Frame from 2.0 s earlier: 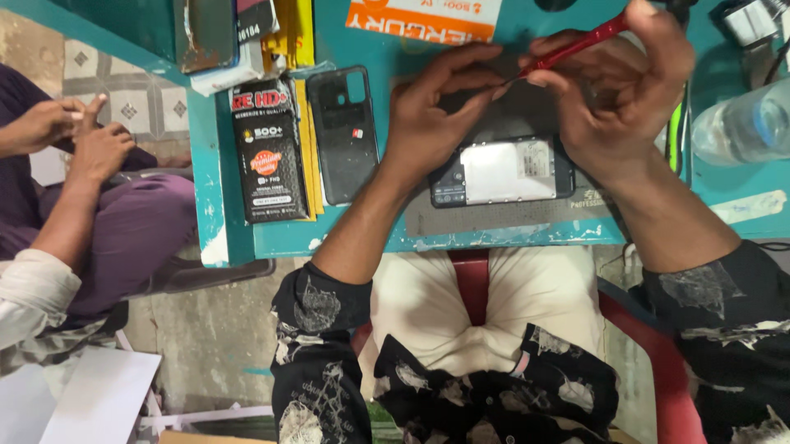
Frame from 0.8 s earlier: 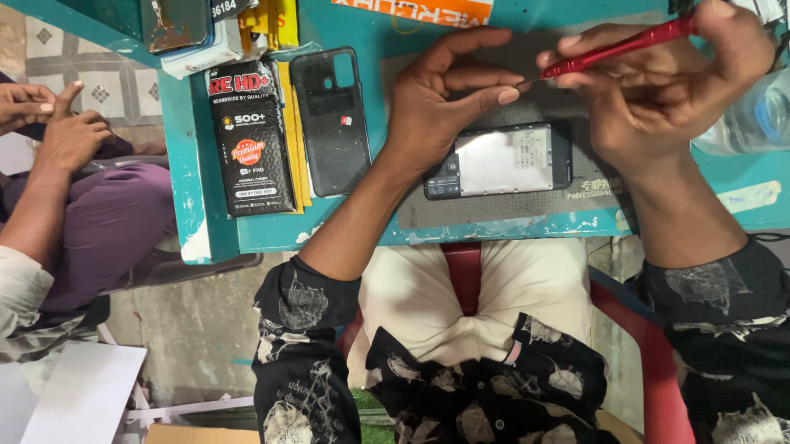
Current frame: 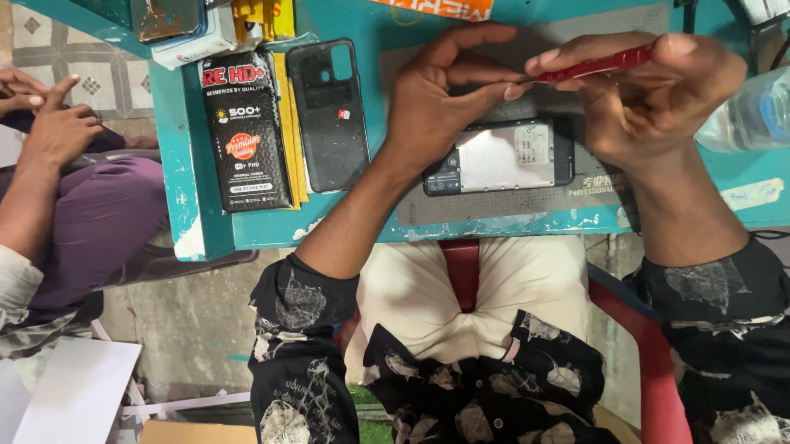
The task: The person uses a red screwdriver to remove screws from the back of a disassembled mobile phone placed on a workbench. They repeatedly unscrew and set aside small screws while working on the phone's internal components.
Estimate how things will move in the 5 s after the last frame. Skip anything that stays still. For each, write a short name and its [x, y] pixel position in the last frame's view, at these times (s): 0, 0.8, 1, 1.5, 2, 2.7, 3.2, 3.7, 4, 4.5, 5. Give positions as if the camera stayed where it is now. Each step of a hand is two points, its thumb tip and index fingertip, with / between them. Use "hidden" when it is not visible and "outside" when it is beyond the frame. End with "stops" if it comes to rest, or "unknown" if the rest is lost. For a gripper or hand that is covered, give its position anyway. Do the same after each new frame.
red screwdriver: [595, 65] [568, 198] [647, 310] [654, 337] [652, 354] [641, 378] [623, 227] [598, 167] [595, 175] [590, 176] [585, 173]
left hand: [511, 91]/[508, 34] [500, 210]/[486, 164] [500, 272]/[479, 236] [497, 343]/[468, 311] [500, 348]/[469, 309] [494, 345]/[468, 309] [537, 226]/[528, 186] [491, 177]/[534, 129] [494, 182]/[523, 127] [499, 182]/[522, 126] [504, 182]/[518, 129]
right hand: [583, 55]/[652, 26] [560, 203]/[618, 189] [727, 340]/[604, 302] [622, 296]/[602, 313] [613, 330]/[598, 298] [678, 390]/[594, 318] [595, 222]/[691, 258] [580, 163]/[646, 156] [581, 170]/[643, 168] [581, 171]/[634, 173] [579, 169]/[629, 165]

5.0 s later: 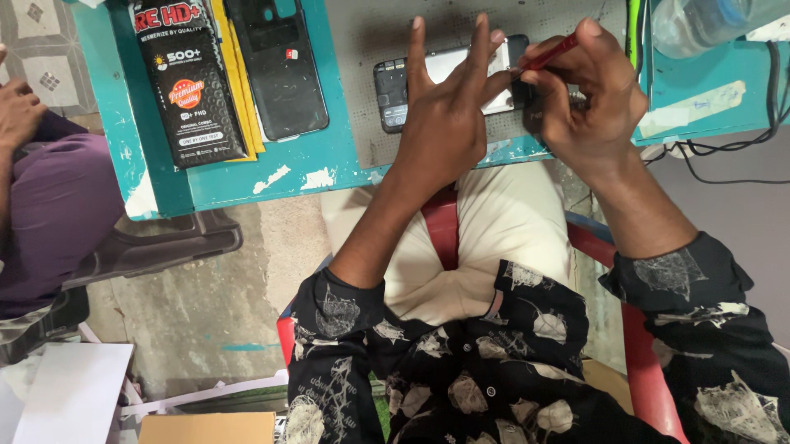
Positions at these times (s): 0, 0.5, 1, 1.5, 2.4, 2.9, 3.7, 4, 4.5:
red screwdriver: [552, 53] [547, 53] [543, 41] [535, 42] [537, 41] [530, 42] stops
left hand: [475, 97]/[476, 16] [475, 97]/[476, 14] [501, 150]/[504, 99] [515, 182]/[508, 100] [516, 177]/[506, 103] stops
right hand: [549, 60]/[594, 18] [543, 63]/[586, 25] [541, 59]/[575, 14] [540, 53]/outside [543, 49]/outside [524, 50]/[554, 2] [538, 51]/[556, 4] [532, 41]/[551, 6] [537, 47]/[559, 15]

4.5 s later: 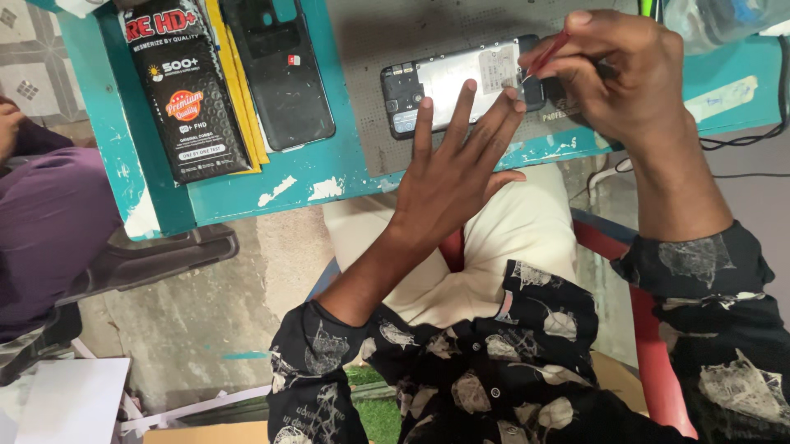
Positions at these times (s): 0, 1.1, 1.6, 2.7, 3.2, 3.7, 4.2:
red screwdriver: [549, 53] [586, 25] [616, 10] [610, 16] [605, 18] [655, 121] [646, 252]
left hand: [525, 180]/[515, 107] [298, 109]/[301, 97] [297, 97]/[303, 81] [314, 86]/[305, 89] [328, 96]/[319, 91] [455, 187]/[450, 183] [472, 215]/[452, 201]
right hand: [553, 53]/[581, 22] [586, 34]/outside [619, 24]/[615, 20] [611, 27]/[601, 31] [612, 28]/[611, 20] [637, 126]/[640, 116] [606, 256]/[584, 228]

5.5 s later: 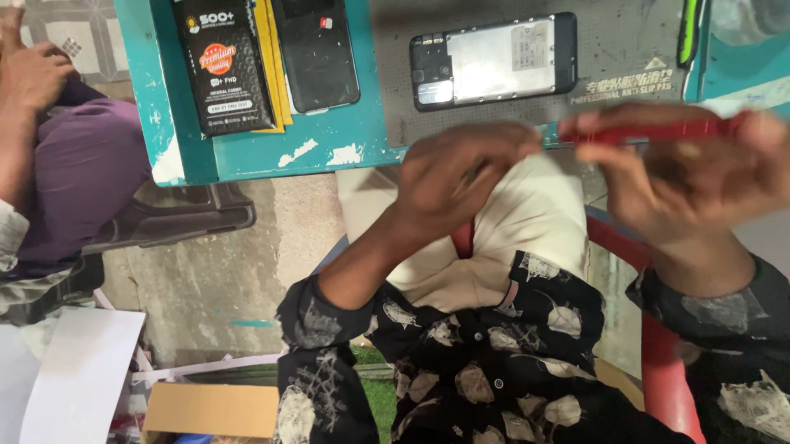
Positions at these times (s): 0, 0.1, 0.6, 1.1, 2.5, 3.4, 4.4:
red screwdriver: [654, 130] [659, 63] outside outside outside outside outside
left hand: [516, 155]/[514, 146] [530, 110]/[534, 91] [510, 34]/outside [512, 31]/outside [443, 167]/[450, 144] [443, 165]/[450, 142] [402, 143]/[417, 128]
right hand: [593, 158]/[726, 122] [601, 83]/[737, 50] outside outside outside outside outside

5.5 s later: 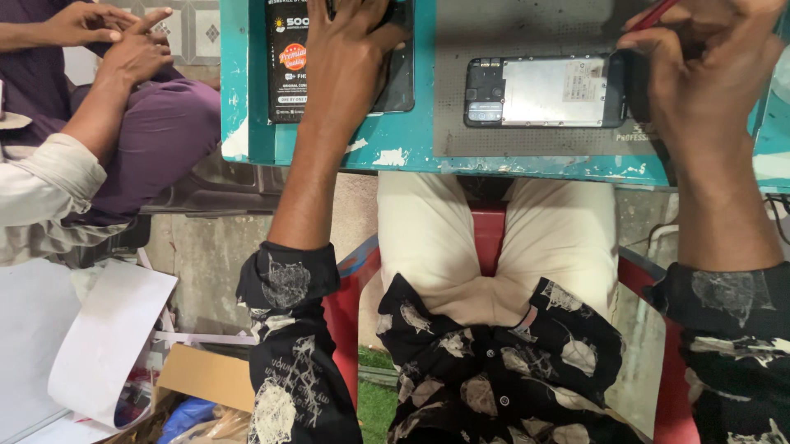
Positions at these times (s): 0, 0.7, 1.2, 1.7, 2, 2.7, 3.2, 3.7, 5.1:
red screwdriver: [654, 14] [651, 8] [648, 14] [645, 14] [632, 12] [715, 40] [552, 199] [548, 209] outside
left hand: [385, 43]/[402, 38] [391, 56]/[395, 57] [388, 38]/[379, 26] [485, 218]/[470, 213] [487, 229]/[476, 225] [481, 221]/[477, 218] [483, 225]/[476, 218] [484, 227]/[478, 218] [522, 29]/[521, 9]
right hand: [663, 12]/outside [645, 20]/outside [655, 16]/outside [641, 27]/outside [639, 14]/outside [689, 46]/outside [534, 210]/[597, 180] [530, 218]/[583, 187] outside

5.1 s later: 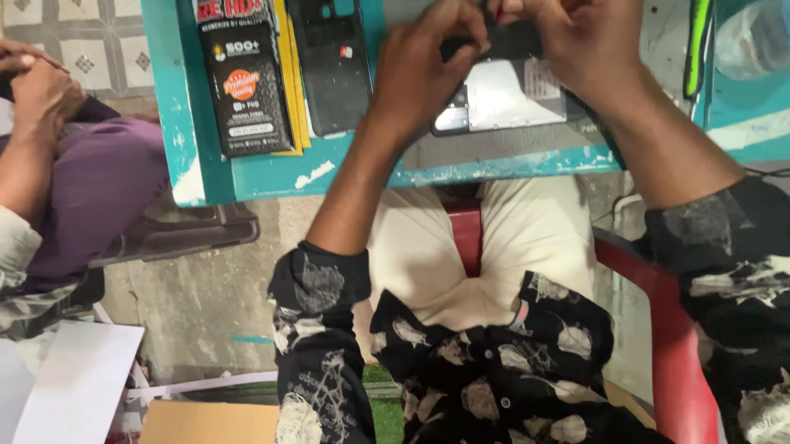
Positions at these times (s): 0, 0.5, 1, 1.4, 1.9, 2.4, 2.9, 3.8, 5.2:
red screwdriver: [497, 7] outside outside [510, 7] [514, 0] [516, 2] [510, 7] [512, 11] outside
left hand: [479, 41]/[477, 23] [447, 51]/[476, 9] [453, 60]/[478, 13] [452, 58]/outside [448, 60]/outside [442, 41]/outside [452, 50]/[479, 28] [452, 53]/[466, 25] [427, 32]/[443, 3]
right hand: outside/[511, 5] outside [524, 17]/outside [501, 24]/outside [495, 32]/outside [505, 33]/outside [517, 32]/outside [497, 38]/outside [501, 36]/outside

